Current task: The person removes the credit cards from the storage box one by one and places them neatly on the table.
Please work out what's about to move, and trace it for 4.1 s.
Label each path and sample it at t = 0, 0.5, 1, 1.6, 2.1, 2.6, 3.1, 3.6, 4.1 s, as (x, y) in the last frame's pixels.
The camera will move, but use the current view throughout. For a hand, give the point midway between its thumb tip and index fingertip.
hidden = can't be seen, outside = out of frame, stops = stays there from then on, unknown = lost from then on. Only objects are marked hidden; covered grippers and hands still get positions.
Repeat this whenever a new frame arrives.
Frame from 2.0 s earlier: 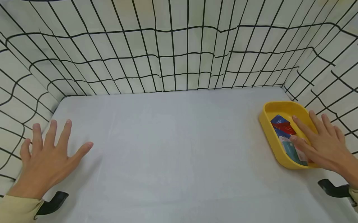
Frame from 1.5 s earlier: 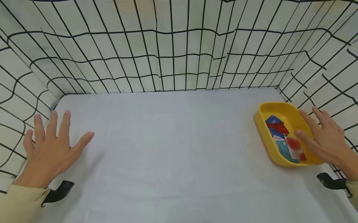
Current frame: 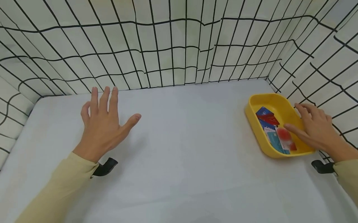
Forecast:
yellow plastic storage box: (278, 126) (278, 126) (278, 126) (278, 126) (277, 128) (275, 129) (274, 130) (271, 131) (265, 133)
white card with red circles: (286, 139) (286, 139) (286, 139) (286, 139) (284, 141) (284, 142) (282, 144) (278, 146) (271, 148)
teal VIP card: (278, 143) (278, 143) (278, 143) (278, 143) (277, 146) (277, 148) (275, 149) (270, 150) (262, 151)
left hand: (120, 102) (150, 102) (175, 106) (210, 112) (232, 128) (250, 132) (245, 131) (241, 131) (234, 132)
right hand: (281, 114) (283, 116) (284, 120) (289, 123) (288, 124) (285, 124) (284, 127) (279, 129) (273, 129)

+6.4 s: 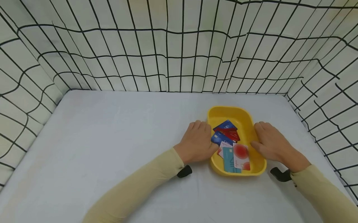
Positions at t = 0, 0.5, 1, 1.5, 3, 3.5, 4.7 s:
yellow plastic storage box: hidden (227, 139) (220, 139) (214, 138) stops
white card with red circles: hidden (234, 154) (228, 153) stops
teal VIP card: hidden (224, 159) (218, 158) (213, 157) stops

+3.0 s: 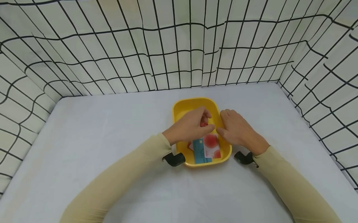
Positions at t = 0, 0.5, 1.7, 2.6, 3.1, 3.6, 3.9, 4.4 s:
left hand: (204, 124) (210, 129) (208, 136) (208, 138) (209, 133) (208, 131) (207, 132) (207, 134)

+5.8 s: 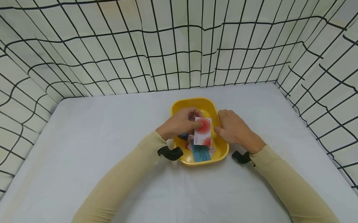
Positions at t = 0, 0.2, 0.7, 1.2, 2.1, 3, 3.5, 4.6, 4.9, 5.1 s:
white card with red circles: (202, 131) (202, 130) (198, 128) (191, 129) (175, 127) (157, 122) (156, 121) (157, 127) stops
left hand: (196, 122) (195, 121) (191, 118) (184, 119) (168, 117) (148, 114) (148, 112) (151, 118) stops

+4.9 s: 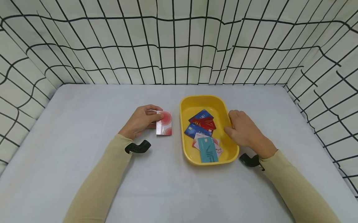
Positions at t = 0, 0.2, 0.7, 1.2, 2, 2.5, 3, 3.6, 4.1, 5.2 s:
left hand: (157, 114) (157, 114) (156, 114) (156, 114) (155, 115) (152, 113) (151, 112) (155, 111) (160, 110) (183, 113)

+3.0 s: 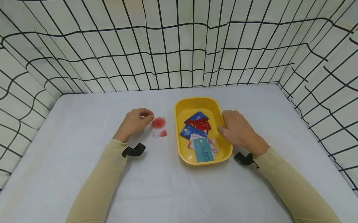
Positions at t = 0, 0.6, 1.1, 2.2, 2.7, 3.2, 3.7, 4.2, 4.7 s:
left hand: (147, 116) (150, 115) (155, 114) (176, 115) (187, 122) (197, 135) (201, 141) (201, 142) (202, 144)

